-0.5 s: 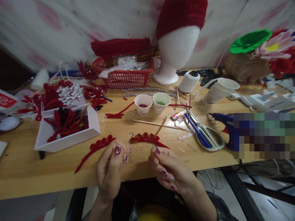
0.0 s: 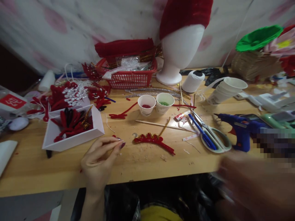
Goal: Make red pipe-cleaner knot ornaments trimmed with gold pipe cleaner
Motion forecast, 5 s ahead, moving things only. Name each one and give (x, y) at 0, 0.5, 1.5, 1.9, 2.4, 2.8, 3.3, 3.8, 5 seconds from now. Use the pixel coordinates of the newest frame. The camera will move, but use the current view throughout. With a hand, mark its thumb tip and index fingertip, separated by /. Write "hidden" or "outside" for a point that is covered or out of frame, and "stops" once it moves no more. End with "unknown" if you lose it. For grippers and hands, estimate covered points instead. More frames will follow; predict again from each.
red pipe-cleaner ornament with gold trim: (152, 140) (152, 140) (142, 141) (150, 144) (148, 145) (145, 142) (138, 142) (144, 141) (142, 201)
left hand: (121, 143)/(123, 143) (123, 141)/(122, 145) (157, 144)/(154, 147) (160, 150)/(159, 155) (159, 152)/(157, 158) (154, 147)/(153, 150) (147, 144)/(146, 148) (154, 147)/(154, 150) (167, 190)/(160, 194)

